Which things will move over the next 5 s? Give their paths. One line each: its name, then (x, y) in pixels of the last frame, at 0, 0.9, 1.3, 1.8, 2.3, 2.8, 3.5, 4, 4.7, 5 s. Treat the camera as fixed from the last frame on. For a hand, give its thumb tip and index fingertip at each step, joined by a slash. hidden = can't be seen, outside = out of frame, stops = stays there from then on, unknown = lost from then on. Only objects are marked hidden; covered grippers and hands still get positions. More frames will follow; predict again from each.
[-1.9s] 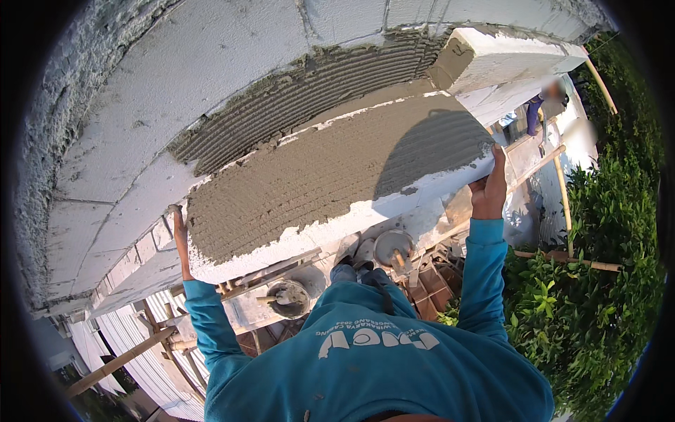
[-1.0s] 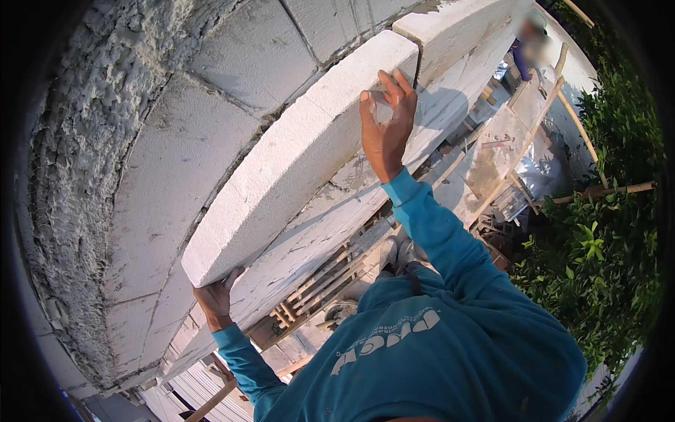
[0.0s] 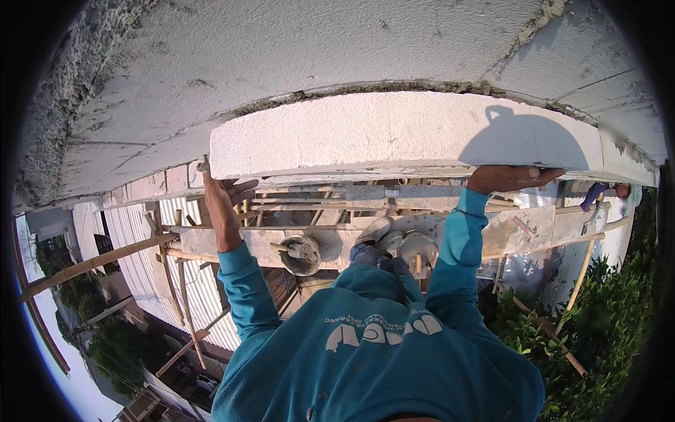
white concrete block: (395, 137) (387, 149) (415, 147) (403, 138) (385, 133) (380, 127) stops
left hand: (206, 177)/(225, 166) (201, 175)/(182, 166) (252, 178)/(242, 161) (259, 169)/(243, 167) (283, 167)/(256, 147) (212, 272)/(223, 247) (203, 232)/(250, 217) (209, 204)/(268, 210) (223, 188)/(274, 209) (195, 196)/(239, 193)
right hand: (539, 175)/(562, 167) (540, 166)/(563, 160) (546, 162)/(568, 160) (534, 218)/(556, 204) (536, 161)/(561, 166) (402, 223)/(418, 216) (253, 257)/(251, 241) (262, 247)/(256, 231) (284, 249)/(265, 244) (368, 351)/(396, 324)

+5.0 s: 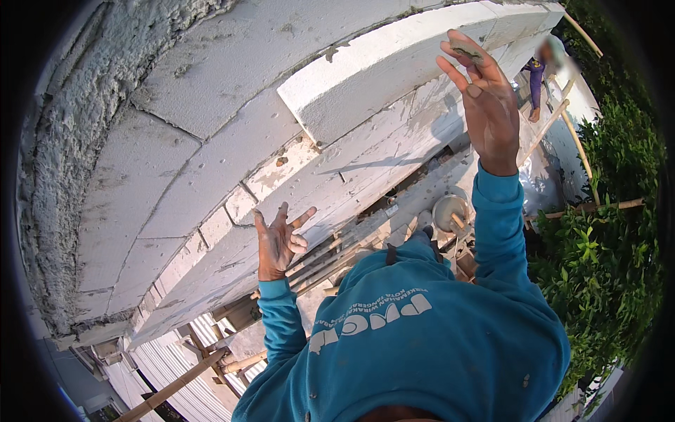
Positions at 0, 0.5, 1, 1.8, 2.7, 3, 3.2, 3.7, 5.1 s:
red and grey claw hammer: (508, 140) (508, 140) (508, 140) (508, 140) (508, 140) (508, 140) (508, 140) (508, 140) (513, 110)
left hand: (250, 211)/(288, 204) (244, 212)/(261, 199) (276, 164)/(234, 137) (368, 75)/(362, 57) (367, 73)/(345, 62) (367, 71)/(348, 54) (397, 72)/(379, 54) (422, 66)/(413, 51) (408, 60)/(401, 36)
right hand: (481, 96)/(469, 59) (409, 21)/(436, 11) (405, 133)/(420, 119) (484, 218)/(487, 219) (497, 241)/(500, 245) (511, 236)/(513, 238) (508, 181)/(510, 183) (492, 147)/(495, 152) (495, 123)/(490, 130)

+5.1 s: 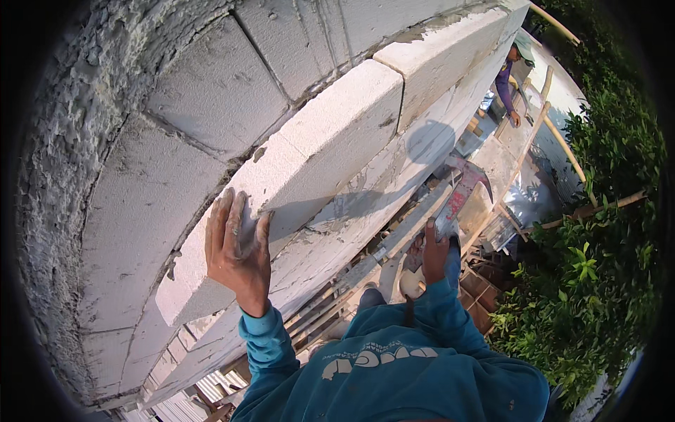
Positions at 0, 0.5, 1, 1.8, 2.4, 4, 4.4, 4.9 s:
red and grey claw hammer: (456, 203) (404, 199) (220, 141) (156, 289) (157, 299) (356, 198) (360, 189) (355, 220)
left hand: (263, 222)/(240, 200) (273, 212)/(248, 192) (278, 198)/(255, 181) (281, 168)/(272, 158) (287, 167)/(275, 153) (270, 213)/(245, 196) stops
right hand: (431, 221)/(426, 230) (390, 231)/(391, 232) (281, 212)/(259, 168) (127, 299)/(138, 315) (132, 316)/(136, 318) (324, 227)/(326, 228) (325, 211)/(326, 216) (327, 244)/(331, 251)

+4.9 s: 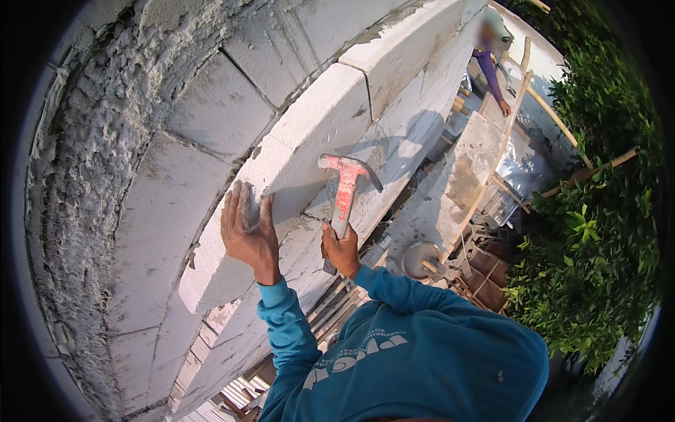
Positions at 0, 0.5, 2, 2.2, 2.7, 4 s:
red and grey claw hammer: (344, 200) (350, 198) (325, 254) (294, 233) (293, 239) (343, 276)
left hand: (269, 200)/(246, 187) (214, 282)/(185, 287) (225, 288)/(206, 289) stops
right hand: (323, 226)/(328, 232) (328, 224)/(334, 233) (294, 251)/(292, 262) (269, 247)/(274, 254) (265, 258)/(272, 263) (332, 297)/(337, 299)

